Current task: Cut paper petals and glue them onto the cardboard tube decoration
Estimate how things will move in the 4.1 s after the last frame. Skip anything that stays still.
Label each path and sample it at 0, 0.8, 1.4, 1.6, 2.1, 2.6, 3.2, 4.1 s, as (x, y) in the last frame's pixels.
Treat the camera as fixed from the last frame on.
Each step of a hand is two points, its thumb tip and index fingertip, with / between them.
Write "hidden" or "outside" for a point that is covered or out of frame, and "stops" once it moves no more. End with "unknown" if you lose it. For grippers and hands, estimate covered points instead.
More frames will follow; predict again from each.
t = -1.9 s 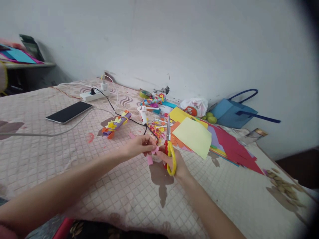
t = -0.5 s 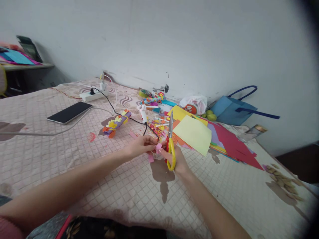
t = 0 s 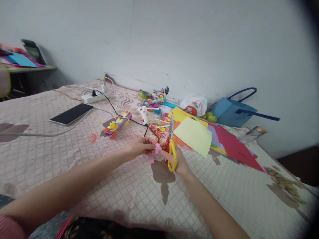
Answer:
pink paper petal cutout: (158, 149) (160, 150) (159, 150) (159, 150) (159, 152) (159, 153) (158, 148) (151, 135)
left hand: (159, 147)/(157, 147) (162, 151)/(157, 150) (162, 150)/(157, 152) (162, 151)/(157, 154) (162, 151)/(157, 154) (161, 152)/(157, 154) (161, 147)/(156, 149) (153, 135)/(150, 136)

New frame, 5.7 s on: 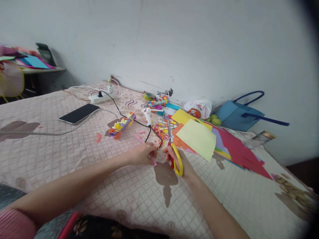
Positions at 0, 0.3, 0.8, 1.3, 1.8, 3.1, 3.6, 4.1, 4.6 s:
yellow and red scissors: (173, 147) (173, 147) (175, 147) (175, 148) (166, 154) stops
small folded pink paper piece: (154, 161) (158, 151) (160, 153) (156, 138) (152, 130) stops
left hand: (155, 164)/(155, 160) (161, 153)/(158, 151) (164, 154)/(160, 154) (158, 139)/(154, 140) (153, 130)/(150, 132) stops
right hand: (168, 147)/(164, 153) (167, 147)/(164, 153) (163, 152)/(164, 150) (165, 150)/(164, 152) (161, 154)/(164, 161) (159, 155)/(165, 162) stops

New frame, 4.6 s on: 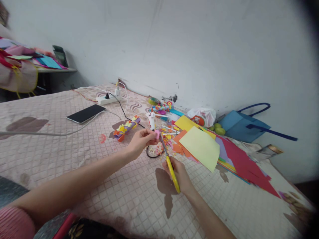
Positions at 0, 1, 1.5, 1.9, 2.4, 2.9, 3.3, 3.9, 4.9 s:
yellow and red scissors: (168, 161) (168, 161) (169, 161) (169, 160) (170, 160) (176, 156) (182, 153) (181, 155) (170, 160)
small folded pink paper piece: (157, 135) (156, 133) (156, 134) (156, 134) (156, 134) (162, 144) (165, 156) (166, 155) (157, 136)
left hand: (158, 134)/(155, 136) (156, 132)/(154, 135) (157, 132)/(154, 135) (158, 133)/(154, 135) (157, 133)/(154, 134) (163, 143)/(159, 145) (167, 157)/(163, 158) (167, 157)/(166, 157) (159, 136)/(155, 137)
right hand: (162, 163)/(166, 168) (161, 163)/(165, 168) (163, 161)/(167, 172) (163, 162)/(167, 170) (164, 162)/(167, 169) (166, 158)/(168, 164) (169, 157)/(171, 156) (169, 158)/(170, 159) (165, 160)/(169, 170)

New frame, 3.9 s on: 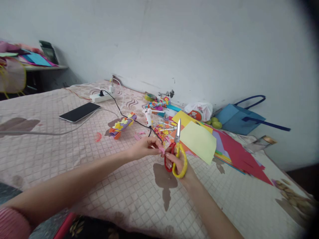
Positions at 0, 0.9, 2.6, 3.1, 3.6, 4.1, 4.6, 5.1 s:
yellow and red scissors: (177, 149) (167, 155) hidden (166, 155) (167, 156) (167, 156) (167, 155) (169, 154)
small folded pink paper piece: (162, 151) (153, 132) stops
left hand: (163, 152)/(162, 152) (154, 132)/(151, 133) stops
right hand: (166, 153)/(166, 154) (161, 155)/(166, 165) unknown

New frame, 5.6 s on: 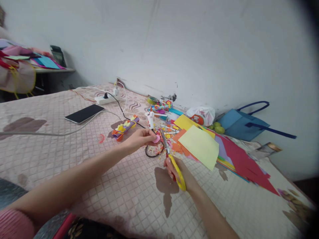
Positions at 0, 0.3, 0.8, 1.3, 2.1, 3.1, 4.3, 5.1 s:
yellow and red scissors: (171, 159) (170, 160) (170, 159) (176, 153) (177, 152) (170, 159) stops
small folded pink paper piece: (157, 139) (155, 136) (155, 137) (160, 150) (162, 149) (156, 134) (155, 134) (151, 135)
left hand: (159, 138)/(156, 139) (158, 136)/(155, 138) (157, 136)/(154, 138) (163, 150)/(161, 150) (164, 149)/(159, 150) (157, 135)/(154, 135) (155, 133)/(153, 134) (154, 132)/(151, 134)
right hand: (166, 159)/(166, 168) (164, 160)/(167, 170) (164, 161)/(169, 170) (165, 158)/(168, 159) (169, 153)/(168, 161) (164, 160)/(169, 169) (163, 162)/(168, 169) (163, 166)/(166, 169)

